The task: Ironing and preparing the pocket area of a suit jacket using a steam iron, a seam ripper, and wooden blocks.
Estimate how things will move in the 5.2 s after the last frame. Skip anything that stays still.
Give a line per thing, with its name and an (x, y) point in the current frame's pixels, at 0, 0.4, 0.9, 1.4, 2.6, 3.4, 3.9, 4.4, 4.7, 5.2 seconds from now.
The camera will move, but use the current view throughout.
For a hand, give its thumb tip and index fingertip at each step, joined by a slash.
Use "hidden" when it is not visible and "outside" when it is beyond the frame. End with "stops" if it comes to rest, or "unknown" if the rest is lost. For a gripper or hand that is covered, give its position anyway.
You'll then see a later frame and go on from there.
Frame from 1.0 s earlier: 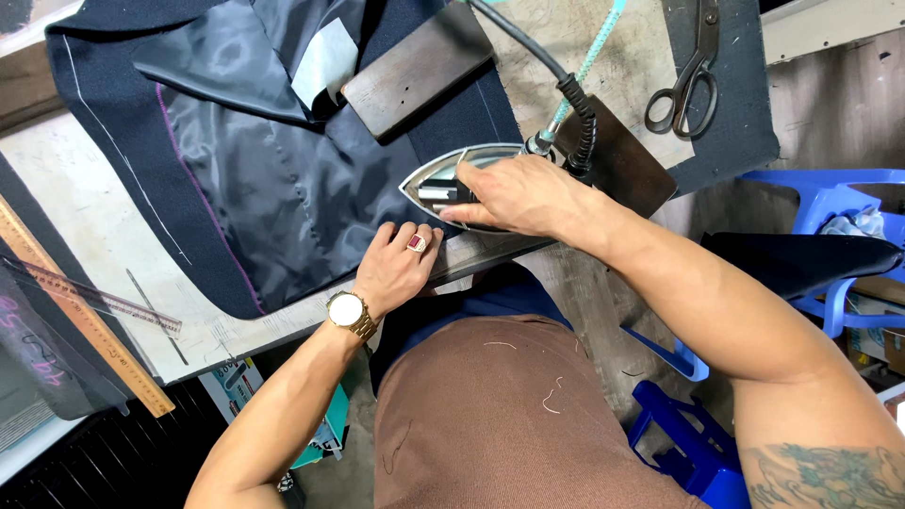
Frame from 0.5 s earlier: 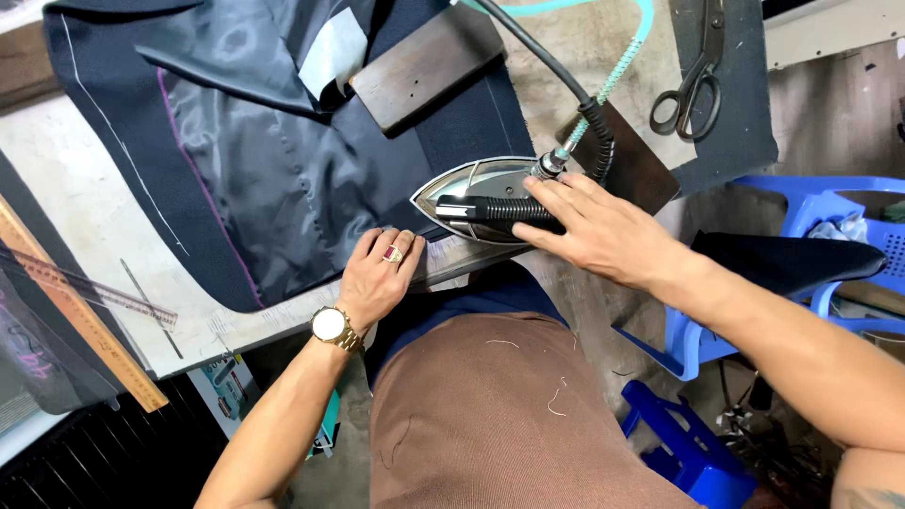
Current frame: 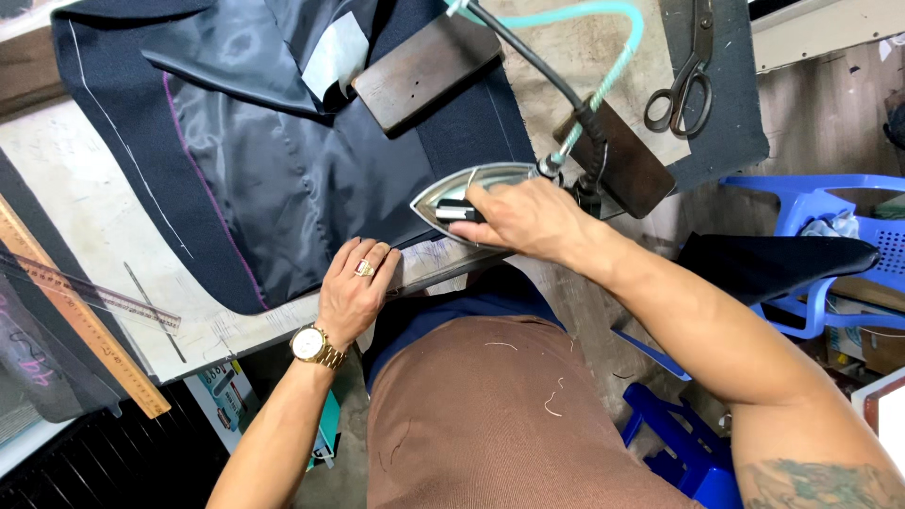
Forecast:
steam iron: (489, 205) (464, 184) (462, 186) (489, 222) (587, 18) outside outside (461, 78) (434, 85) outside
dark wooden block with small holes: (426, 71) (426, 71) (426, 71) (449, 51) (415, 168) (360, 155) (414, 90) (408, 207) (415, 190) (405, 112)
left hand: (388, 261)/(396, 251) (383, 264)/(393, 257) (384, 265)/(392, 259) (437, 115)/(408, 58) (466, 202)/(417, 170) (409, 176)/(362, 161) (456, 136)/(423, 109) (446, 230)/(417, 216) (450, 214)/(422, 198) (438, 143)/(408, 121)
right hand: (454, 230)/(480, 204) (420, 174)/(455, 161) (420, 176)/(455, 176) (450, 264)/(489, 239) outside outside outside (454, 101)/(475, 72) (410, 110)/(442, 81) outside

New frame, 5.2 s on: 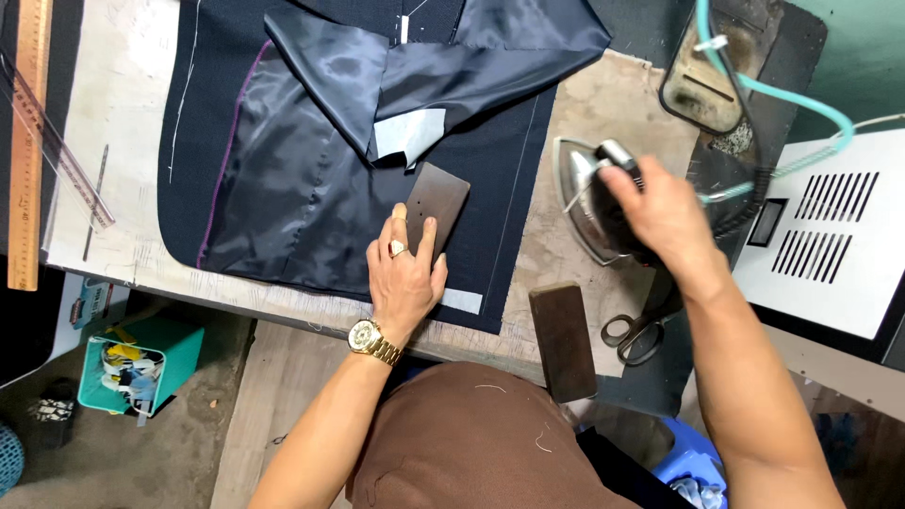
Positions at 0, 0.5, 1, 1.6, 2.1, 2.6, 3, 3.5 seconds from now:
steam iron: (611, 202) (658, 188) (629, 239) stops
dark wooden block with small holes: (431, 215) (410, 268) (79, 162) (82, 177) stops
left hand: (441, 247)/(431, 217) (408, 306)/(405, 275) (132, 195)/(110, 163) (336, 295)/(338, 291) (333, 289)/(334, 287) (283, 280)/(293, 279) stops
right hand: (605, 171)/(634, 185) (683, 200)/(706, 176) (560, 277)/(561, 270) (454, 311)/(460, 307) (396, 317)/(402, 311) (394, 316)/(391, 301) (423, 328)/(426, 320) (420, 340)/(420, 332)

